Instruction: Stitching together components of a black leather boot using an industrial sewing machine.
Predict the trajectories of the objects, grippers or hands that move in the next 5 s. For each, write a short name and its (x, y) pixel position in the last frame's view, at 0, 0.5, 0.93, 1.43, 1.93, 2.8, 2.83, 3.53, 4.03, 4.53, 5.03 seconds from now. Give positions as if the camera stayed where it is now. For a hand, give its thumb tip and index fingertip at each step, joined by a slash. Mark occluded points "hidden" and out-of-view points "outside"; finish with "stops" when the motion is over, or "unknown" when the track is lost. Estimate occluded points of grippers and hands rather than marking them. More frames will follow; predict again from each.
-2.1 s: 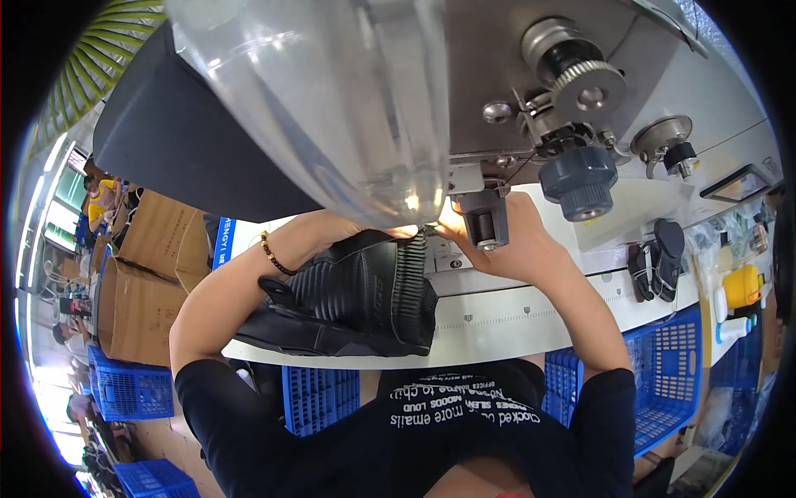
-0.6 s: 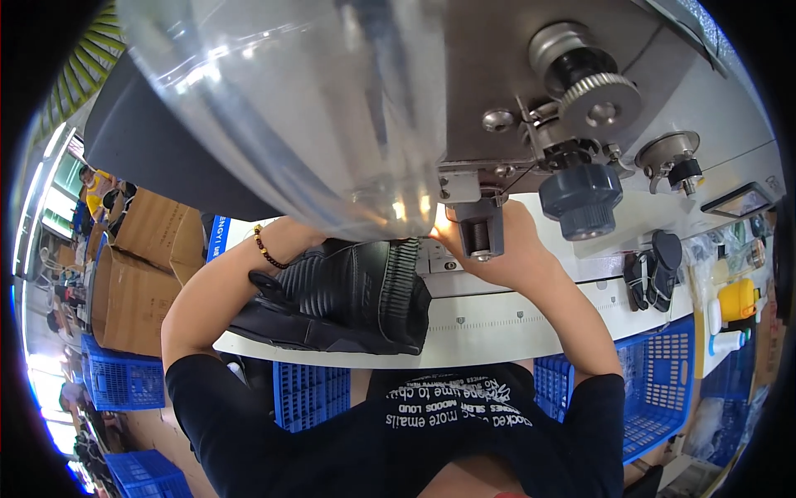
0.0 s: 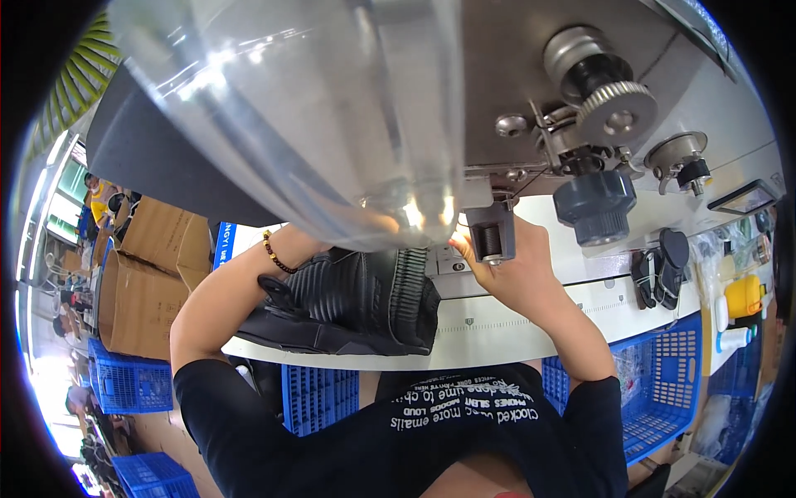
black leather boot upper: (351, 303) (351, 298) (349, 302) (348, 302) (348, 296) (406, 325) (408, 328) (404, 327) (419, 335) (425, 329) (428, 325)
thread snips: (485, 264) (484, 265) (483, 267) (439, 263) (437, 255) (488, 247) (489, 243) (491, 242) (504, 236) hidden hidden
left hand: (395, 224)/(405, 216) (389, 223)/(400, 211) (401, 240)/(414, 226) (404, 240)/(407, 231) (376, 218)/(382, 238) (405, 245)/(400, 215) (405, 247)/(399, 217) (415, 256)/(416, 224) (421, 254)/(421, 237) (430, 250)/(427, 235) (430, 239)/(424, 225)
right hand: (457, 247)/(472, 244) (458, 242)/(472, 236) (455, 273)/(467, 252) (412, 269)/(414, 288) (407, 257)/(412, 278) (457, 261)/(460, 263) (460, 255)/(464, 257) (455, 252)/(460, 266) (463, 240)/(468, 252) (471, 234)/(475, 227) (469, 228)/(474, 201)

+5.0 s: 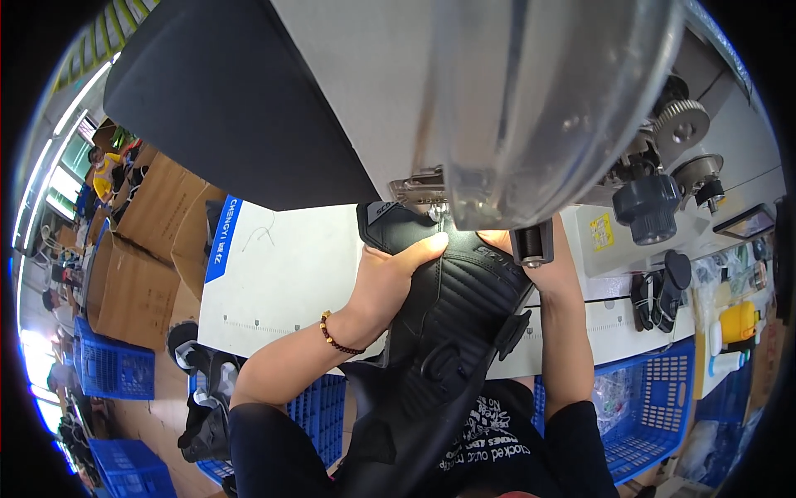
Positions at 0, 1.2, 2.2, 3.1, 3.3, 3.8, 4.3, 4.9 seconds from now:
black leather boot upper: (435, 334) (361, 285) (344, 275) (341, 276) (340, 271) (348, 271) (346, 278) (341, 274)
thread snips: hidden (484, 268) (486, 277) (484, 274) (484, 271) (478, 287) (480, 277) (478, 275)
left hand: (444, 246)/(437, 232) (429, 229)/(426, 185) (441, 338)/(441, 265) (437, 328)/(440, 259) (432, 327)/(434, 256) (431, 340)/(436, 260) (435, 351)/(428, 255) (430, 327)/(439, 252)
right hand: (484, 238)/(490, 212) (442, 258)/(443, 276) (445, 270)/(437, 264) (444, 272)/(441, 256) (443, 268)/(441, 250) (441, 294)/(436, 288) (441, 276)/(437, 267) (438, 280)/(435, 278)

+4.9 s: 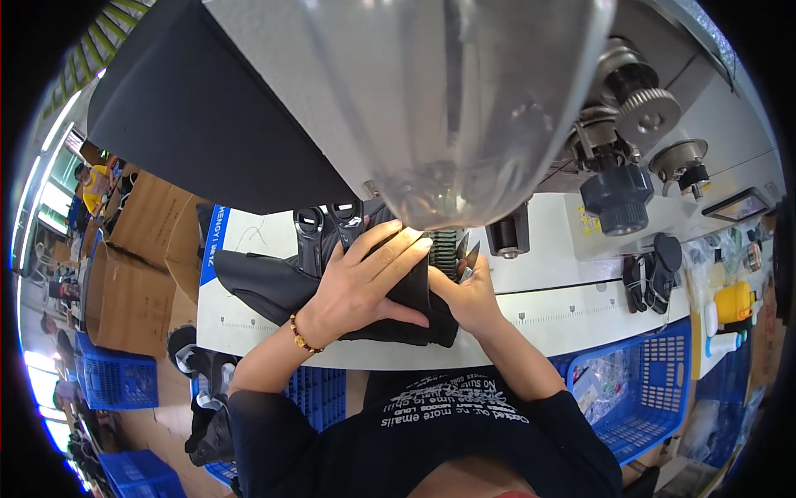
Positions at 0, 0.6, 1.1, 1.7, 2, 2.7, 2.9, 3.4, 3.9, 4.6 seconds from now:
black leather boot upper: (331, 269) (329, 268) (332, 269) (336, 273) (335, 274) (339, 265) (343, 266) (338, 267) (339, 263) (342, 255)
thread snips: (466, 263) (464, 263) (472, 249) (475, 268) (476, 270) (472, 259) (471, 268) (477, 285) (476, 274) (473, 258)
left hand: (421, 317)/(425, 243) (418, 319)/(424, 245) (426, 310)/(428, 226) (423, 348)/(424, 255) (425, 346)/(423, 257) (417, 344)/(427, 242) (410, 350)/(425, 262) (413, 349)/(430, 261) (413, 343)/(430, 252) (417, 337)/(429, 237)
right hand: (426, 270)/(423, 268) (423, 265)/(419, 265) (431, 250)/(428, 243) (433, 277)/(429, 261) (434, 280)/(428, 267) (433, 262)/(428, 252) (436, 279)/(430, 273) (436, 293)/(435, 285) (437, 281)/(437, 270) (439, 259)/(436, 256)

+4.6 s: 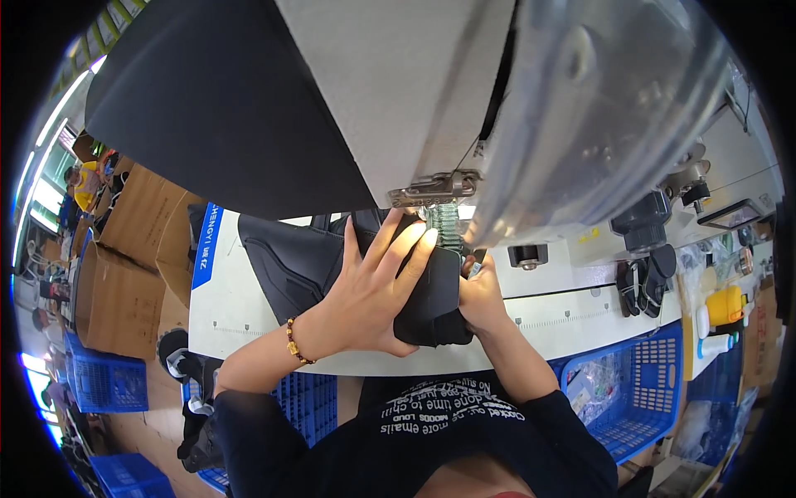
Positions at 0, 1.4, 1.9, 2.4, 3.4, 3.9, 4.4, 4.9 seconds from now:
black leather boot upper: (341, 261) (346, 271) (348, 271) (345, 274) (354, 276) (346, 277) stops
thread snips: (473, 265) (454, 241) (452, 238) (455, 249) (502, 315) (455, 239) (471, 239) (490, 267)
left hand: (416, 344)/(430, 244) (419, 341)/(437, 271) (421, 339)/(435, 274) (416, 345)/(437, 275) (413, 334)/(436, 263) (412, 340)/(433, 275) stops
right hand: (439, 266)/(436, 263) (472, 260)/(478, 250) (472, 252)/(476, 245) (471, 270)/(466, 263) (470, 325)/(469, 299) (474, 252)/(475, 242) (477, 257)/(467, 246) (469, 294)/(468, 279)

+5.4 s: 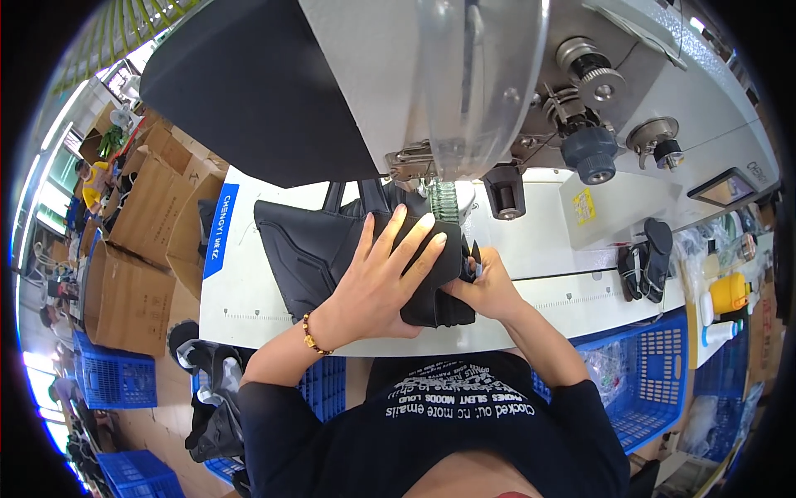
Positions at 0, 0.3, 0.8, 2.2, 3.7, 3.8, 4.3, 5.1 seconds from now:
black leather boot upper: (353, 251) (345, 248) (347, 249) (342, 244) (339, 220) (339, 219) (327, 217) (358, 207)
thread snips: (473, 263) (472, 266) (467, 261) (474, 251) (463, 233) (460, 234) (455, 239) hidden
left hand: (418, 322)/(443, 240) (407, 325)/(443, 240) (410, 324)/(433, 238) (409, 321)/(441, 233) (397, 293)/(421, 230) (390, 291)/(419, 228) (366, 291)/(427, 219) (397, 232)/(407, 216)
right hand: (440, 282)/(436, 272) (434, 288)/(430, 277) (433, 276)/(431, 262) (438, 265)/(437, 251) (426, 236)/(424, 223) (423, 236)/(421, 228) (417, 234)/(411, 239) (486, 239)/(482, 219)

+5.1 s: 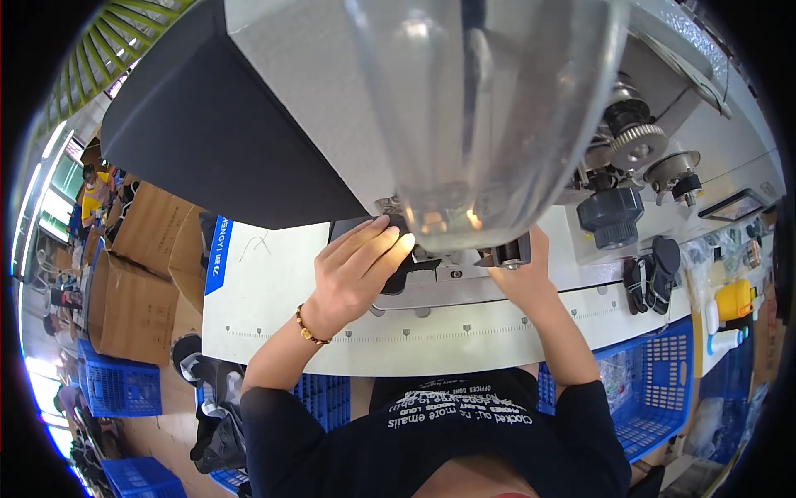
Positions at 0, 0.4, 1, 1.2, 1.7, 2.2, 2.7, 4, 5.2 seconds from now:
black leather boot upper: (354, 232) (351, 232) (393, 272) (375, 265) (340, 252) (362, 255) (329, 264) (303, 269) (308, 263)
thread snips: hidden hidden hidden hidden (471, 279) (438, 283) (448, 294) (454, 281) (439, 278)
left hand: (394, 257)/(405, 241) (397, 258)/(407, 244) (379, 251)/(408, 233) (381, 258)/(405, 239) (289, 210)/(286, 194) (351, 331)/(341, 241) (392, 331)/(417, 266) (372, 300)/(415, 255) (368, 286)/(414, 243)
right hand: (487, 261)/(483, 241) (478, 243)/(474, 225) (472, 218)/(470, 203) (465, 216)/(463, 198) (436, 267)/(446, 261) (413, 291)/(407, 281) (435, 298)/(428, 281) (415, 287)/(409, 281) (407, 280)/(411, 278)

